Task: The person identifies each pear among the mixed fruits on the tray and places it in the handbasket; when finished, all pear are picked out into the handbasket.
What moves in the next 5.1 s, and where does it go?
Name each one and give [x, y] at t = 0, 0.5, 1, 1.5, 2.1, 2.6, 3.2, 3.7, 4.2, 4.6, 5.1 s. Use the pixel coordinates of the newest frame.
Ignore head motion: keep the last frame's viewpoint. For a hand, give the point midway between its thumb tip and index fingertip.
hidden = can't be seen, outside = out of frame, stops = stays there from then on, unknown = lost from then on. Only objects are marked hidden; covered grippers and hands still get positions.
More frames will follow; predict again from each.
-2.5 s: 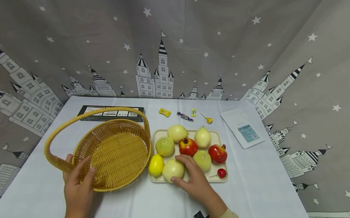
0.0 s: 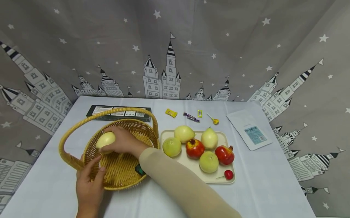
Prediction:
round green pear: [209, 162] [209, 162] [209, 162] [209, 162] [209, 163] [206, 166] [133, 152] [117, 132] [121, 137] [130, 138] [130, 138]
right hand: [97, 140] [96, 135] [122, 134] [199, 127] [198, 154] [193, 161] [116, 148] [106, 130] [111, 137] [104, 140] [191, 124]

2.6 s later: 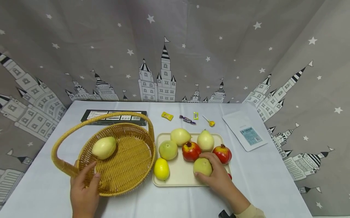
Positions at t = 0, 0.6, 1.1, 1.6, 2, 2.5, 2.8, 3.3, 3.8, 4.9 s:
round green pear: [202, 168] [128, 157] [112, 137] [116, 142] [125, 142] stops
pale yellow pear: [206, 140] [206, 140] [206, 140] [206, 140] [206, 140] [206, 140] [206, 140] [206, 142] [201, 135] [113, 158]
right hand: [189, 163] [111, 152] [101, 135] [106, 141] [99, 145] [187, 126] [199, 128] [197, 136] [192, 130] [103, 152]

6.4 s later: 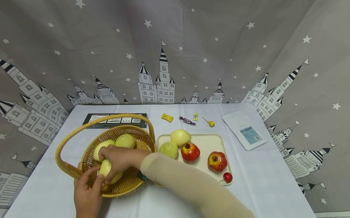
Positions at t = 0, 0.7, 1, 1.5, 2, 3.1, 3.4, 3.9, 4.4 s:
pale yellow pear: [180, 137] [180, 137] [180, 137] [179, 137] [178, 138] [167, 140] [145, 151] [117, 155] [124, 160]
right hand: [99, 171] [100, 161] [130, 157] [168, 132] [168, 134] [158, 136] [135, 147] [106, 152] [113, 157]

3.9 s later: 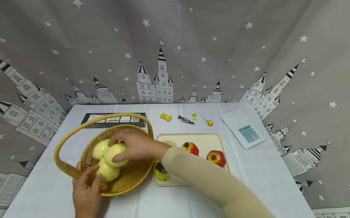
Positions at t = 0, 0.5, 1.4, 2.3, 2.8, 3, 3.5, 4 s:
pale yellow pear: [116, 154] [123, 159] [127, 162] stops
round green pear: [169, 144] [169, 144] [169, 144] [168, 151] [167, 151] [169, 150] [159, 153] [132, 156]
right hand: [105, 152] [112, 157] [122, 153] [154, 144] [156, 146] [157, 144] [146, 145] [120, 149]

